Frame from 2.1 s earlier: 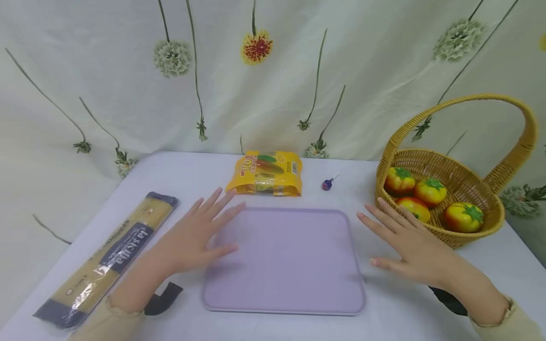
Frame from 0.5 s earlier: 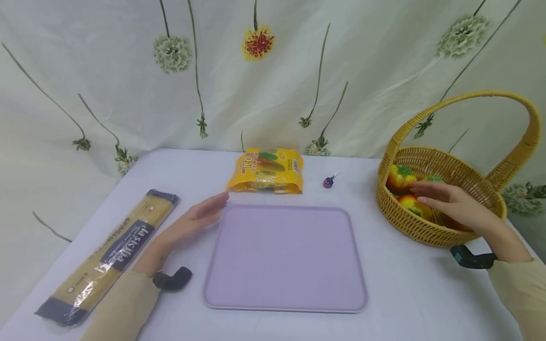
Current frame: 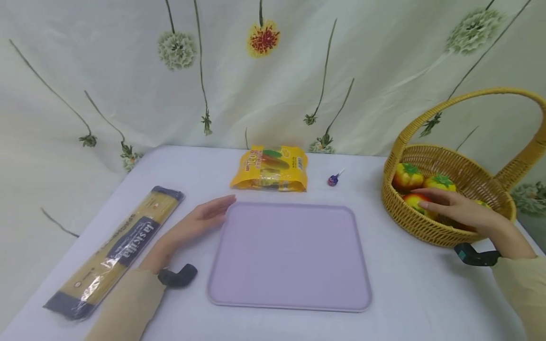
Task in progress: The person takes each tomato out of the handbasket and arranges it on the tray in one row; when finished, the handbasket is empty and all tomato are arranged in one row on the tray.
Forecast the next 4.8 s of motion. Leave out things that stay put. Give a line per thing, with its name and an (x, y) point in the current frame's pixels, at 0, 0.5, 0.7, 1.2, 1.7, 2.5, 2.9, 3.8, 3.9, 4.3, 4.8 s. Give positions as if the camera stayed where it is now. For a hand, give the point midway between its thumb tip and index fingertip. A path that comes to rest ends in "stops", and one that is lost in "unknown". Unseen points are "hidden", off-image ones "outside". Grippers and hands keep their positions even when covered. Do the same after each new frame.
yellow-red tomato: (420, 206) (426, 198) (424, 185) (275, 199) (242, 212) stops
right hand: (406, 197) (415, 189) (410, 178) (265, 193) (234, 202) (247, 185) (326, 163) (417, 144) (414, 147) (408, 150) (398, 156)

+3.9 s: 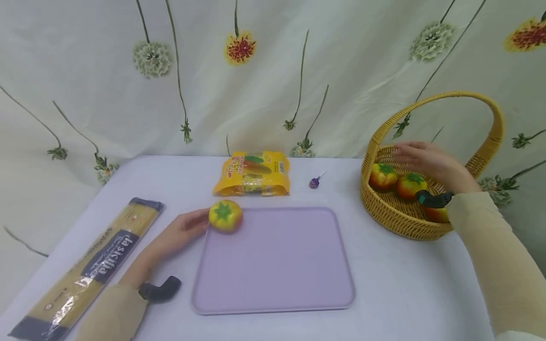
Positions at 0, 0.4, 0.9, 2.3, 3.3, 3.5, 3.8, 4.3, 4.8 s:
yellow-red tomato: (383, 177) (383, 177) (383, 177) (382, 176) (354, 185) (309, 203) (273, 212) (261, 215) (263, 215)
right hand: (386, 148) (381, 151) (373, 157) (361, 168) (333, 177) (290, 196) (251, 206) (241, 205) (246, 194)

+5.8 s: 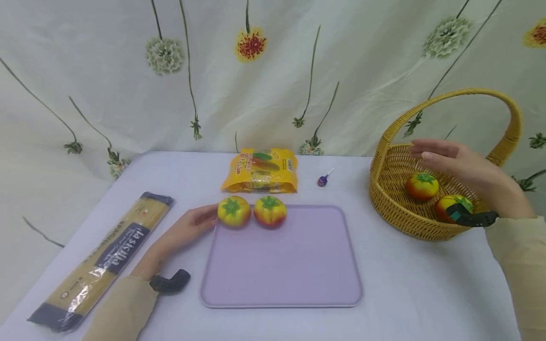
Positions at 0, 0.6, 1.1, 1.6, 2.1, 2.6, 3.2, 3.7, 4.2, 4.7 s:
yellow-red tomato: (421, 187) (421, 187) (421, 187) (421, 186) (416, 186) (429, 163) (344, 192) (304, 212) stops
right hand: (403, 151) (426, 159) (420, 166) (409, 174) (403, 177) (415, 154) (332, 183) (291, 203) (291, 198) (299, 195)

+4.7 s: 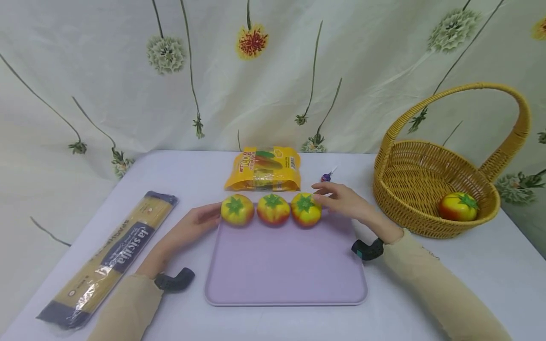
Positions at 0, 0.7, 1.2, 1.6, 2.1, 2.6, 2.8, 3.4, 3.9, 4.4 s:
yellow-red tomato: (459, 207) (459, 207) (459, 207) (459, 207) (450, 205) (445, 201) (450, 192) (396, 192) (345, 207) (338, 209)
right hand: (302, 193) (441, 163) (448, 177) (439, 190) (428, 197) (423, 193) (428, 183) (380, 182) (332, 199) (324, 197)

